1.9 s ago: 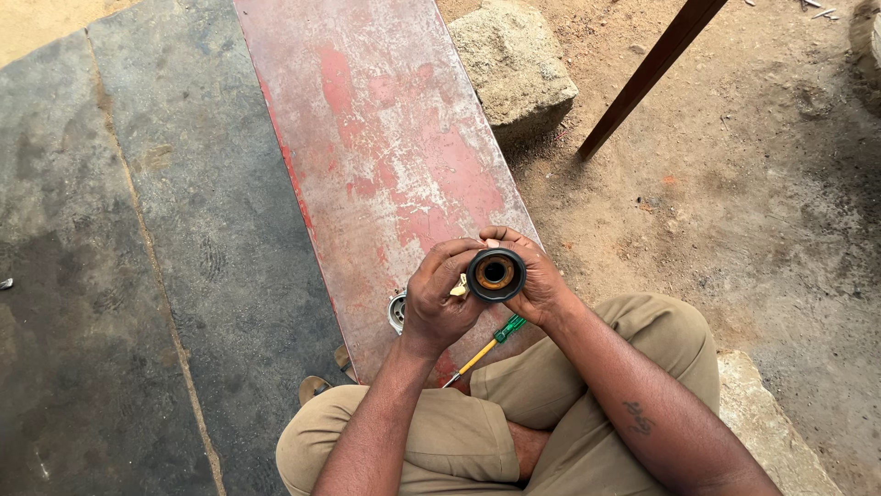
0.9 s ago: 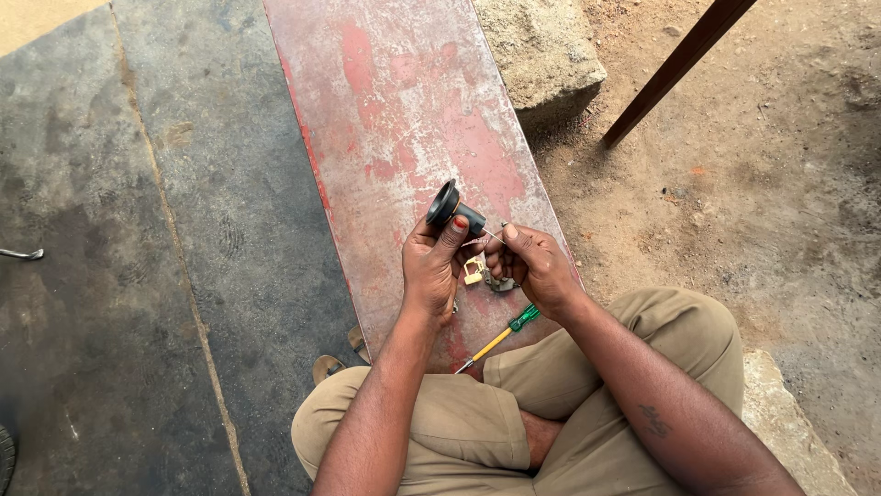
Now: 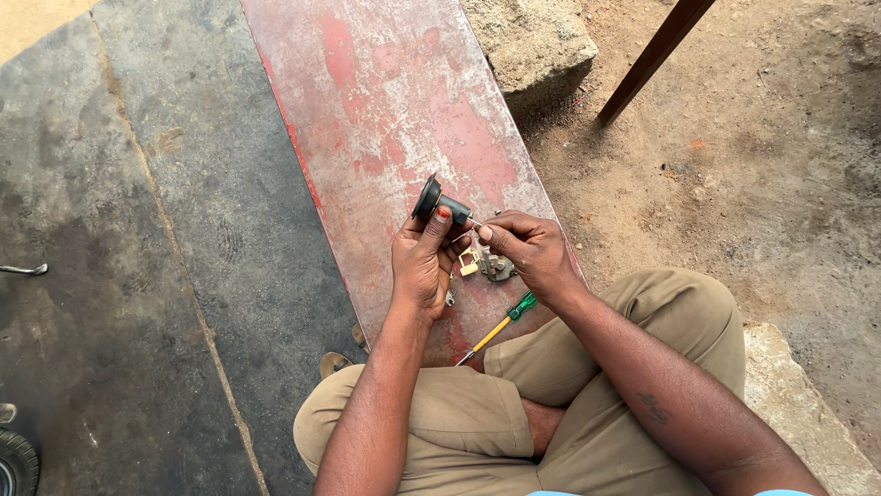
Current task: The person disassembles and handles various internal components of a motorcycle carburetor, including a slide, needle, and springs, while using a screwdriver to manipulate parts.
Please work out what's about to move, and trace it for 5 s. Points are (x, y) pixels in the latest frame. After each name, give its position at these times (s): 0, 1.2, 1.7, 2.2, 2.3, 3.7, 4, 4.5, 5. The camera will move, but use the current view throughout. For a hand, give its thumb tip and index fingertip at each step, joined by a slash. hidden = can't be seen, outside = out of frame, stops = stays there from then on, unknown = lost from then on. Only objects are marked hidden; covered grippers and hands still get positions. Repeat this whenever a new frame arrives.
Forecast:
black carburetor slide with rubber diaphragm and needle: (439, 204) (424, 223) (422, 224) (407, 218) (407, 219) (409, 221) (413, 218) (440, 219) (484, 241)
left hand: (441, 212)/(447, 208) (447, 240)/(431, 214) (445, 237)/(433, 217) (425, 229)/(415, 212) (426, 229)/(414, 211) (435, 230)/(421, 213) (440, 228)/(422, 207) (467, 229)/(450, 215) (490, 241)/(475, 218)
right hand: (485, 233)/(478, 231) (454, 251)/(457, 242) (457, 248)/(458, 240) (454, 244)/(451, 236) (453, 243)/(449, 239) (458, 226)/(450, 252) (462, 221)/(452, 247) (488, 226)/(478, 240) (515, 220)/(526, 219)

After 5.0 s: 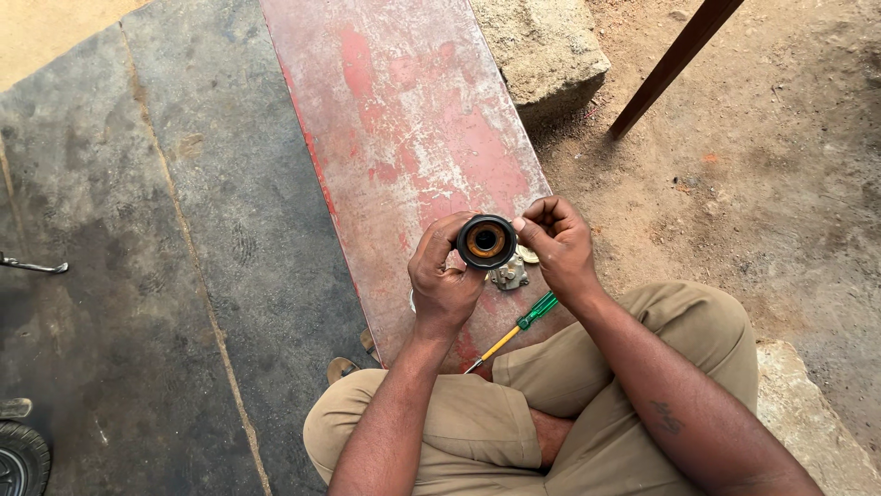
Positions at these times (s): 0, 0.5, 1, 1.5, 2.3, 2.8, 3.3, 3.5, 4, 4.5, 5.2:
black carburetor slide with rubber diaphragm and needle: (486, 242) (445, 220) (485, 263) (469, 230) (518, 278) (540, 282) (554, 279) (554, 276) (466, 220) (465, 227) (461, 228)
left hand: (492, 243)/(477, 220) (474, 234)/(454, 213) (513, 280)/(451, 225) (480, 244)/(466, 209) (534, 281)/(457, 239) (530, 284)/(486, 250) (536, 280)/(505, 243) (536, 281)/(506, 245) (484, 235)/(446, 201) (480, 236)/(451, 200) (474, 232)/(443, 203)
right hand: (519, 223)/(530, 222) (513, 227)/(503, 219) (530, 229)/(497, 219) (521, 259)/(533, 242) (541, 231)/(518, 220) (538, 237)/(518, 219) (546, 235)/(523, 217) (549, 233)/(521, 218) (546, 240)/(532, 228) (526, 243)/(525, 243) (532, 236)/(523, 243)

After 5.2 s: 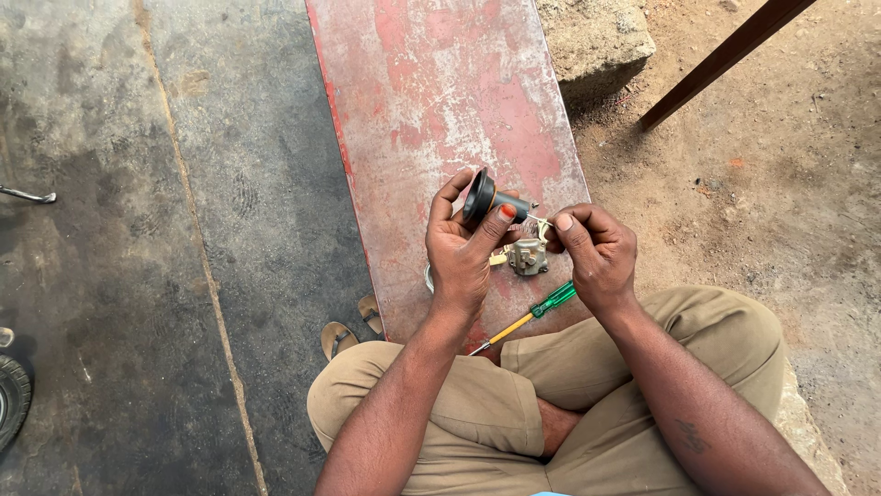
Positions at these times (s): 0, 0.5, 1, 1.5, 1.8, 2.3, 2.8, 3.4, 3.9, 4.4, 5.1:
black carburetor slide with rubber diaphragm and needle: (490, 203) (507, 208) (515, 212) (494, 204) (458, 189) (494, 204) (540, 248) (541, 259) (490, 201) (509, 208) (490, 202)
left hand: (506, 209)/(475, 173) (522, 221)/(482, 176) (530, 227)/(489, 179) (509, 215)/(468, 173) (469, 195)/(433, 166) (510, 212)/(472, 173) (560, 261)/(490, 190) (567, 280)/(506, 225) (508, 213)/(460, 171) (530, 225)/(479, 173) (509, 213)/(456, 173)
right hand: (563, 220)/(553, 226) (544, 233)/(553, 225) (550, 236)/(557, 235) (550, 236)/(558, 237) (567, 223)/(573, 227) (552, 228)/(549, 224) (548, 242)/(550, 238) (556, 247)/(562, 247) (587, 216)/(582, 219) (544, 234)/(547, 227) (547, 231)/(548, 217)

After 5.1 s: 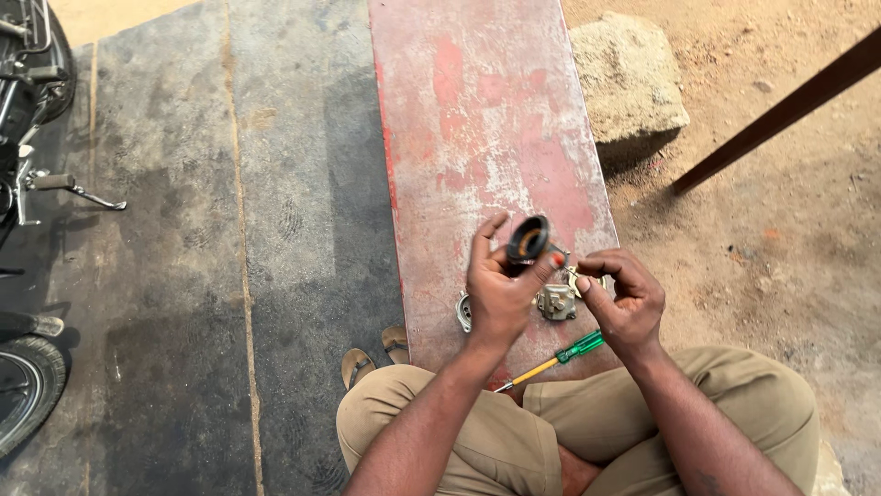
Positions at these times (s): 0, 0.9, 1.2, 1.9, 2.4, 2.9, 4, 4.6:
black carburetor slide with rubber diaphragm and needle: (533, 244) (502, 217) (552, 237) (453, 197) (552, 232) (572, 253) (566, 243) (578, 277)
left hand: (551, 256)/(503, 214) (519, 227)/(475, 192) (569, 254)/(523, 210) (473, 205)/(422, 179) (556, 248)/(510, 177) (568, 265)/(539, 201) (576, 286)/(538, 192) (579, 308)/(582, 252)
right hand: (583, 279)/(586, 266) (595, 261)/(595, 261) (581, 268)/(584, 260) (588, 263)/(592, 261) (588, 261)/(596, 248) (617, 267)/(626, 254) (576, 275)/(584, 252) (586, 297)/(582, 273)

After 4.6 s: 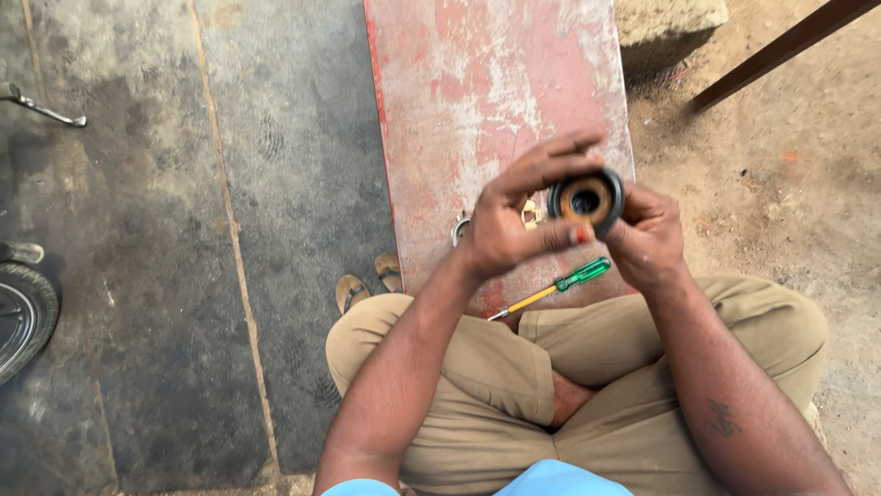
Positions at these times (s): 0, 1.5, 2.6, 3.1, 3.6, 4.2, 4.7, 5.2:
black carburetor slide with rubber diaphragm and needle: (586, 201) (529, 88) (574, 199) (555, 147) (543, 153) (516, 132) (538, 130) (543, 131)
left hand: (588, 233)/(593, 169) (513, 109)/(506, 82) (539, 185)/(530, 168) (526, 147)/(534, 121) (454, 125)/(469, 124) (460, 122)/(471, 119) (486, 130)/(486, 124) (494, 135)/(490, 124)
right hand: (594, 223)/(591, 196) (561, 122)/(573, 81) (595, 207)/(602, 168) (542, 180)/(551, 133) (532, 179)/(541, 133) (535, 176)/(569, 86) (552, 163)/(579, 93) (574, 154)/(593, 93)

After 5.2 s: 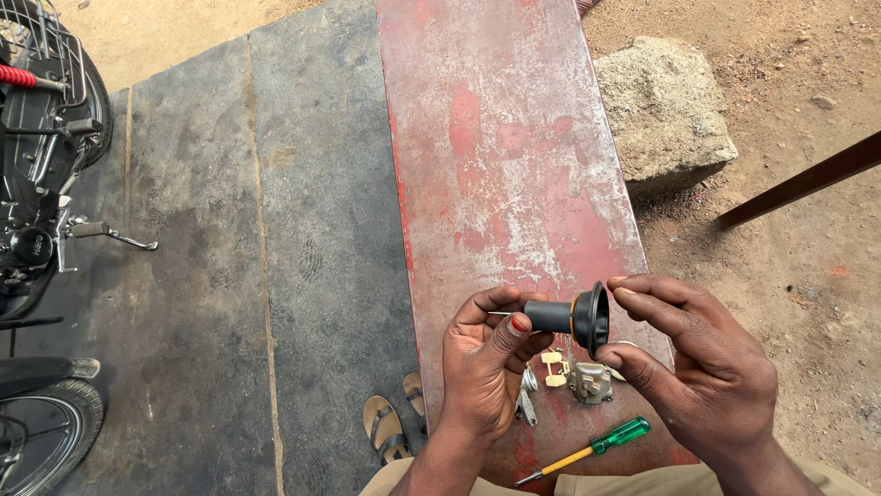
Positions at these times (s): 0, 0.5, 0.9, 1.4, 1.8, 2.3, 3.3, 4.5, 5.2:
black carburetor slide with rubber diaphragm and needle: (571, 318) (584, 323) (577, 318) (572, 321) (559, 336) (564, 333) (561, 299) (564, 317) (568, 322)
left hand: (520, 315)/(516, 293) (527, 319)/(525, 301) (528, 316)/(551, 298) (537, 334)/(547, 307) (537, 329)/(546, 315) (537, 321)/(538, 308) (556, 324)/(531, 287) (534, 310)/(549, 300) (536, 310)/(555, 303)
right hand: (606, 355)/(624, 294) (627, 350)/(631, 277) (607, 316)/(610, 295) (606, 317)/(606, 301) (589, 333)/(583, 318) (600, 312)/(588, 303) (587, 324)/(587, 273) (599, 305)/(586, 299) (600, 292)/(583, 300)

